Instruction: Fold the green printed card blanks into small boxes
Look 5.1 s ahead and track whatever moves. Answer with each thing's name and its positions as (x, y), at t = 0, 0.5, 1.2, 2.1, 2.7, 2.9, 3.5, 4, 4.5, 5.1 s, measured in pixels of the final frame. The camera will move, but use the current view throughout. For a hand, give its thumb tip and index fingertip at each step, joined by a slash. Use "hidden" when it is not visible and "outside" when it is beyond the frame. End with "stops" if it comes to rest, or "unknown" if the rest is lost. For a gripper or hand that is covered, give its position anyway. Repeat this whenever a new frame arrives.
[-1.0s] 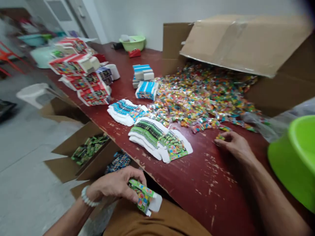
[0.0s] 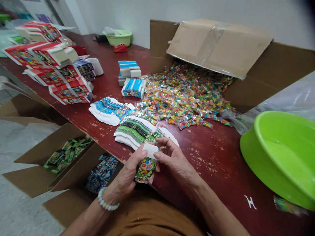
green printed card box: (146, 166) (149, 170) (151, 166) (147, 163) (48, 135) hidden hidden hidden hidden hidden
green printed card box: (164, 136) (164, 136) (164, 136) (164, 136) (160, 143) (161, 144) (166, 141) (162, 157) (156, 167) (159, 165)
left hand: (150, 150)/(157, 146) (147, 142)/(159, 141) (151, 143)/(162, 142) (148, 143)/(157, 141) (65, 132)/(52, 125) (104, 138)/(98, 126) (161, 152)/(161, 150) (171, 172)/(170, 172) (170, 168)/(167, 175) (173, 178)/(170, 171)
right hand: (154, 155)/(153, 145) (157, 153)/(157, 159) (156, 155)/(155, 155) (145, 177)/(149, 147) (155, 149)/(164, 129) (159, 149)/(171, 134) (175, 142)/(174, 143) (163, 156)/(167, 145) (167, 161)/(167, 163) (163, 166)/(161, 152)

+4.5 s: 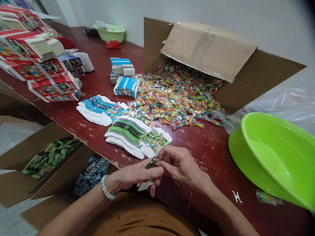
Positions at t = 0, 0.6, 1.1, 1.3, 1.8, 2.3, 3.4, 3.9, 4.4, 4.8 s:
green printed card box: (150, 169) (152, 167) (153, 161) (152, 157) (155, 157) (155, 162) (153, 161) (161, 177) (129, 184) (147, 158)
left hand: (163, 169)/(161, 176) (167, 180)/(164, 172) (165, 175)/(164, 169) (166, 163)/(161, 165) (155, 155)/(148, 142) (155, 152)/(153, 151) (151, 143)/(162, 148) (162, 172)/(162, 164) (134, 183)/(140, 171) (152, 160)/(154, 148)
right hand: (160, 162)/(161, 165) (156, 167)/(154, 154) (157, 181)/(155, 141) (158, 156)/(159, 153) (160, 148)/(163, 140) (159, 147)/(162, 146) (159, 149)/(158, 153) (176, 125)/(178, 122) (179, 126)/(179, 127) (181, 131)/(181, 128)

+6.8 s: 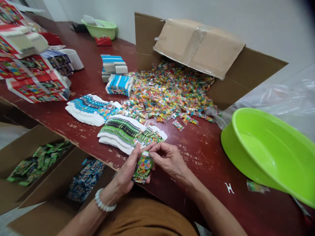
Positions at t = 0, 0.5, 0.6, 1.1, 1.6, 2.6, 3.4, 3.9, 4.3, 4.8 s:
green printed card box: (143, 167) (122, 160) (82, 146) hidden hidden hidden hidden hidden hidden hidden
green printed card box: (153, 137) (153, 137) (153, 137) (151, 140) (159, 156) (153, 164) (149, 170) (154, 148) (158, 150) (157, 155)
left hand: (141, 144)/(156, 146) (122, 141)/(132, 134) (99, 135)/(113, 128) (135, 146)/(133, 131) (159, 160)/(167, 161) (156, 160)/(166, 166) (159, 171)/(162, 175) (159, 150)/(157, 147) (156, 148)/(149, 137) (154, 145)/(150, 137)
right hand: (149, 154)/(150, 158) (153, 151)/(151, 143) (165, 138)/(163, 133) (157, 141)/(165, 136) (164, 142)/(164, 139) (157, 156)/(159, 150) (157, 161)/(161, 160) (161, 142)/(162, 150) (159, 145)/(160, 139) (158, 142)/(159, 138)

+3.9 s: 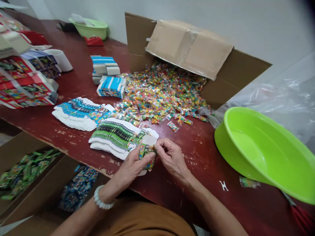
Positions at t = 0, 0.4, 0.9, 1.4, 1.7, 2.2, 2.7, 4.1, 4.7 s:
green printed card box: (147, 155) (150, 157) (150, 161) (147, 166) (146, 167) (149, 165) (148, 165) (139, 170) (140, 173)
left hand: (154, 154)/(152, 150) (151, 152)/(144, 141) (149, 149)/(145, 141) (147, 152)/(147, 152) (148, 150)/(142, 144) (148, 146)/(155, 145) (148, 146)/(154, 144) (143, 153)/(148, 155) (138, 145)/(150, 148)
right hand: (156, 146)/(157, 154) (154, 149)/(155, 142) (153, 146)/(154, 142) (151, 150)/(153, 144) (154, 148)/(154, 150) (152, 154)/(154, 153) (153, 155)/(152, 158) (152, 148)/(150, 146) (144, 159)/(143, 161)

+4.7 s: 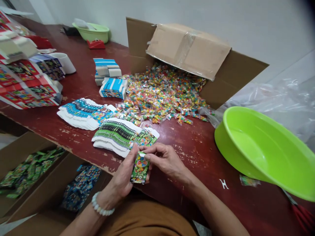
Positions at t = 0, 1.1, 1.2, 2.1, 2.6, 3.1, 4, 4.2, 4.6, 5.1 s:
green printed card box: (147, 138) (147, 138) (142, 139) (147, 168) (91, 210) (91, 181) (132, 167) (129, 169) (128, 170) (130, 165)
right hand: (144, 156)/(143, 159) (148, 142)/(157, 134) (152, 139)/(159, 136) (154, 160)/(158, 159) (150, 179)/(151, 168) (145, 155)/(149, 156) (148, 149)/(150, 145) (149, 149)/(150, 151) (144, 153)/(149, 152) (147, 153)/(151, 153)

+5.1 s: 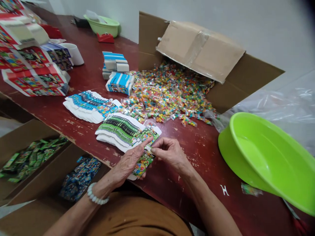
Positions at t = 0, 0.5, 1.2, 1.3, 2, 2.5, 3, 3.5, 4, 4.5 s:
green printed card box: (143, 161) (144, 163) (147, 171) (147, 180) (130, 166) (141, 168) (140, 170) (138, 169) hidden hidden
left hand: (145, 145)/(150, 139) (148, 145)/(151, 141) (154, 153)/(150, 145) (154, 161)/(153, 153) (137, 168)/(140, 157) (148, 162)/(150, 156) (144, 148)/(149, 144) (138, 144)/(151, 146) unknown
right hand: (151, 151)/(155, 151) (154, 153)/(153, 155) (157, 149)/(152, 146) (172, 134)/(169, 131) (175, 140)/(175, 140) (151, 159)/(147, 154) (145, 158)/(145, 159) (145, 156)/(146, 159) (153, 144)/(153, 136) (155, 135)/(161, 133)

